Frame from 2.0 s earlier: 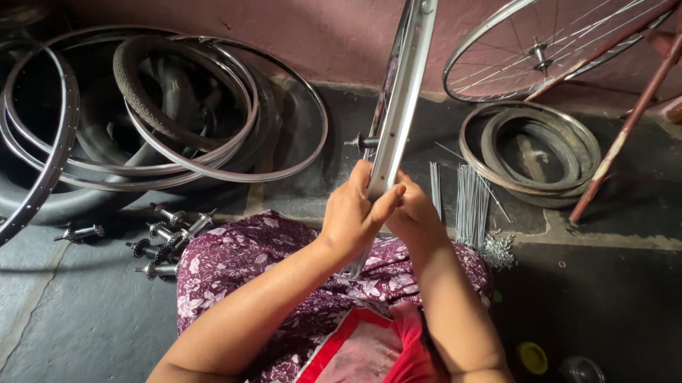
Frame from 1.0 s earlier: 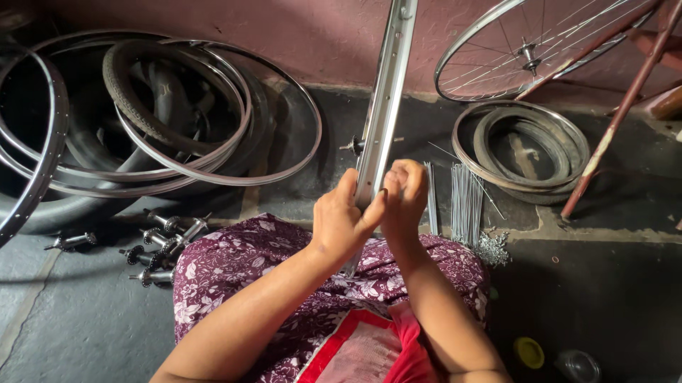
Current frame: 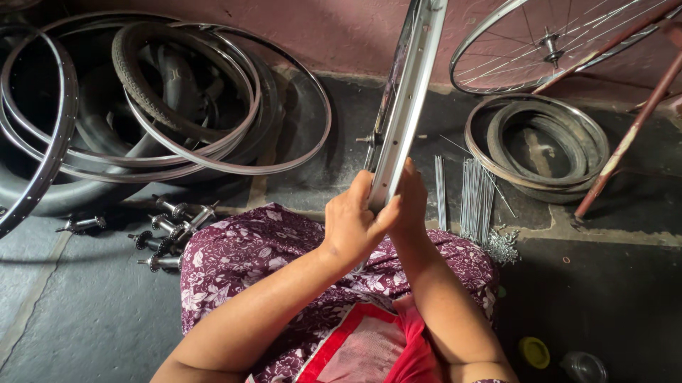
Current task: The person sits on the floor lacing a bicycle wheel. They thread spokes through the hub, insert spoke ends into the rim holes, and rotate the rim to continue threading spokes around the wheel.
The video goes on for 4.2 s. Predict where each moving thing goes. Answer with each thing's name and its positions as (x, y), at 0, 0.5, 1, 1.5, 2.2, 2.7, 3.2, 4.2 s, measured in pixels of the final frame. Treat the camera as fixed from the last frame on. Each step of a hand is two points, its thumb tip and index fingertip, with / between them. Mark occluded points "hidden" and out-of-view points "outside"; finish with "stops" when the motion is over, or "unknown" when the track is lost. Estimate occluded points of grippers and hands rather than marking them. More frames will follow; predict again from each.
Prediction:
partly laced silver bicycle wheel: (397, 128) (400, 126) (392, 125) (370, 125) (371, 132) (394, 129) (405, 127) (401, 128)
left hand: (399, 200)/(375, 193) (400, 201)/(375, 198) (392, 204)/(373, 171) (366, 201)/(373, 168) (360, 190)/(364, 170) (396, 198)/(393, 170) (404, 206)/(408, 167) (408, 202)/(405, 170)
right hand: (377, 180)/(391, 165) (378, 185)/(387, 176) (371, 187)/(376, 168) (469, 229)/(473, 222) (493, 269)/(500, 268) (517, 243)/(519, 241) (402, 185)/(405, 176) (389, 192)/(389, 184)

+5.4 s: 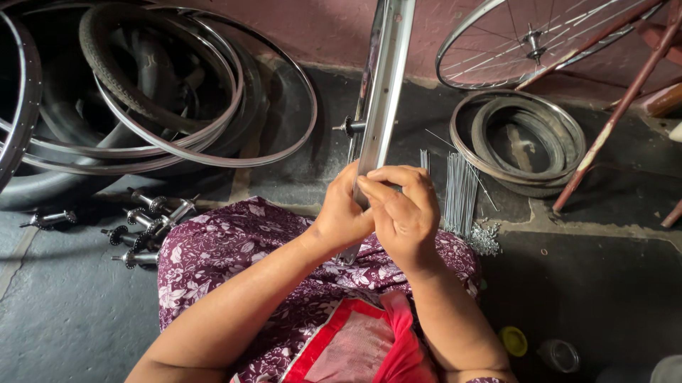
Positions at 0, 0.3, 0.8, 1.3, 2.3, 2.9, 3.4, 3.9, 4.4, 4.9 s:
partly laced silver bicycle wheel: (378, 122) (376, 122) (374, 123) (372, 122) (391, 104) (364, 103) (354, 112) (357, 103) (401, 104) (369, 114)
left hand: (384, 196)/(380, 174) (382, 198)/(381, 172) (381, 198)/(378, 175) (379, 199)/(377, 175) (367, 141)/(369, 87) (366, 131)/(372, 124) (349, 118)/(349, 116) (369, 104)/(369, 99) (347, 107)/(343, 104) (339, 114)/(336, 115)
right hand: (363, 192)/(365, 183) (363, 191)/(368, 182) (360, 189)/(365, 183) (363, 192)/(361, 179) (357, 199)/(379, 150) (332, 244)/(337, 239) (395, 168)/(390, 150) (407, 88)/(371, 22) (391, 202)/(395, 130) (335, 247)/(330, 239)

